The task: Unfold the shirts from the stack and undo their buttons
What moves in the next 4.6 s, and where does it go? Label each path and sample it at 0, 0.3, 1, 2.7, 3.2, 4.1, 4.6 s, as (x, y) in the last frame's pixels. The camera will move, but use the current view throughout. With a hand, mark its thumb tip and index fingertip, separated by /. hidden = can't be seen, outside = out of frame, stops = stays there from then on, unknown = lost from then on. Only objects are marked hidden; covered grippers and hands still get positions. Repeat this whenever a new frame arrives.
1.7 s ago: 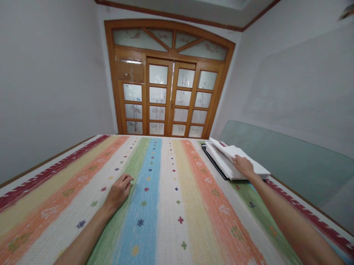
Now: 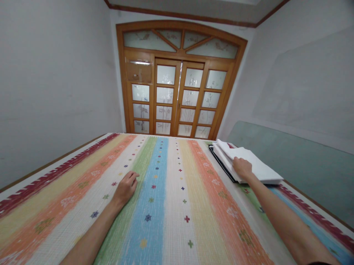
white button-up shirt: (250, 162) (233, 152) (180, 197) (165, 169) (159, 181) (159, 184) (165, 192)
left hand: (135, 179)/(140, 178) (136, 179)/(141, 178) (151, 178)/(152, 174) (112, 178)/(105, 183) (131, 171)/(131, 169) (142, 170)/(142, 170) (153, 177)/(155, 178)
right hand: (237, 162)/(235, 162) (233, 151)/(234, 152) (193, 163)/(194, 165) (221, 175)/(227, 181) (182, 178)/(181, 177) (144, 173)/(146, 173) (155, 174)/(155, 177)

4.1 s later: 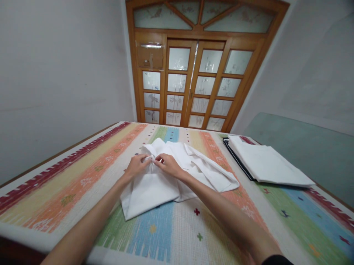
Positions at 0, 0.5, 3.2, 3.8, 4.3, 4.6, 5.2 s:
white button-up shirt: (169, 174) (174, 182) (176, 169) (179, 176) (179, 178) stops
left hand: (152, 159)/(152, 159) (163, 167)/(165, 168) (164, 153)/(163, 154) (177, 161)/(177, 162) (176, 163)/(180, 165) (170, 162)/(176, 163) (174, 170)/(170, 172)
right hand: (154, 162)/(155, 163) (164, 165)/(165, 167) (195, 175)/(197, 179) (179, 159)/(181, 165) (179, 163)/(181, 169) (191, 150)/(191, 156) (181, 166)/(182, 170)

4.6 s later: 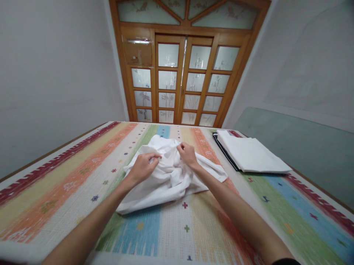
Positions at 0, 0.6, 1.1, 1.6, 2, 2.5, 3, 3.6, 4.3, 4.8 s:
white button-up shirt: (167, 175) (166, 176) (168, 174) (165, 176) (164, 177) (164, 178) (165, 179) (162, 174) (161, 184) (159, 186)
left hand: (157, 160)/(163, 160) (161, 168)/(158, 170) (170, 156)/(170, 160) (166, 158)/(167, 164) (166, 163)/(168, 167) (165, 163)/(167, 168) (166, 168)/(169, 174) (150, 142)/(150, 145) (144, 147)/(143, 150) (148, 157)/(150, 151)
right hand: (179, 147)/(179, 152) (170, 162)/(171, 167) (170, 152)/(172, 157) (166, 155)/(168, 160) (167, 157)/(168, 163) (166, 161)/(168, 165) (169, 160)/(168, 162) (167, 143)/(168, 146) (160, 162)/(165, 166) (150, 163)/(151, 165)

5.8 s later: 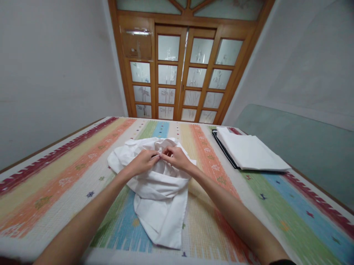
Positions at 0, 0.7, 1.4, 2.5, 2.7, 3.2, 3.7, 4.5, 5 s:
white button-up shirt: (158, 185) (159, 183) (160, 179) (160, 183) (160, 182) (157, 171) (150, 163) (110, 144) (105, 143)
left hand: (161, 158)/(162, 162) (157, 156)/(160, 159) (140, 146)/(140, 147) (163, 158)/(164, 163) (166, 158)/(167, 163) (136, 141)/(135, 142) (103, 132)/(99, 132) (133, 149)/(129, 144) (128, 142)/(123, 135)
right hand: (159, 156)/(164, 158) (175, 146)/(175, 150) (166, 162)/(172, 170) (166, 157)/(168, 161) (169, 158)/(169, 162) (177, 141)/(176, 144) (178, 165)/(180, 164) (213, 145)/(213, 141) (235, 148)/(234, 148)

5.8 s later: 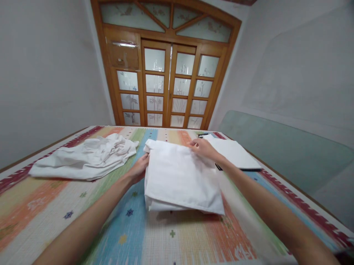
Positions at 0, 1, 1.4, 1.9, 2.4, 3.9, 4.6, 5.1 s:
white button-up shirt: (181, 177) (168, 121) (169, 176) (170, 167) (169, 168) stops
left hand: (157, 156)/(159, 153) (123, 115)/(130, 114) (128, 194)/(138, 198) (133, 140)/(139, 132) (159, 192)/(159, 185) (171, 192)/(167, 183) (166, 186)/(169, 185) (167, 187)/(171, 190)
right hand: (192, 148)/(190, 148) (205, 111)/(200, 109) (200, 189)/(197, 194) (206, 133)/(203, 135) (177, 190)/(179, 182) (173, 178)/(176, 176) (171, 192)/(172, 189) (173, 190)/(175, 197)

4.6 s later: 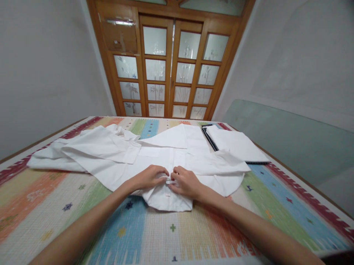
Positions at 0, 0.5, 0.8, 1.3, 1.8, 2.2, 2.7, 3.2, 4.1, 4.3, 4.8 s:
left hand: (166, 179)/(170, 178) (167, 180)/(172, 184) (166, 182)/(170, 185) (159, 169)/(158, 171) (153, 168)/(151, 169) (170, 165)/(171, 166) (170, 163)/(172, 164) (172, 166)/(171, 167) (171, 162)/(169, 166) (170, 162)/(169, 166) (171, 162)/(172, 165)
right hand: (171, 185)/(172, 182) (174, 184)/(176, 190) (174, 184)/(177, 190) (178, 190)/(183, 194) (174, 166)/(175, 166) (175, 165)/(173, 166) (176, 164)/(172, 167) (175, 165)/(172, 165) (174, 166)/(171, 168) (174, 166)/(172, 167) (175, 163)/(173, 165)

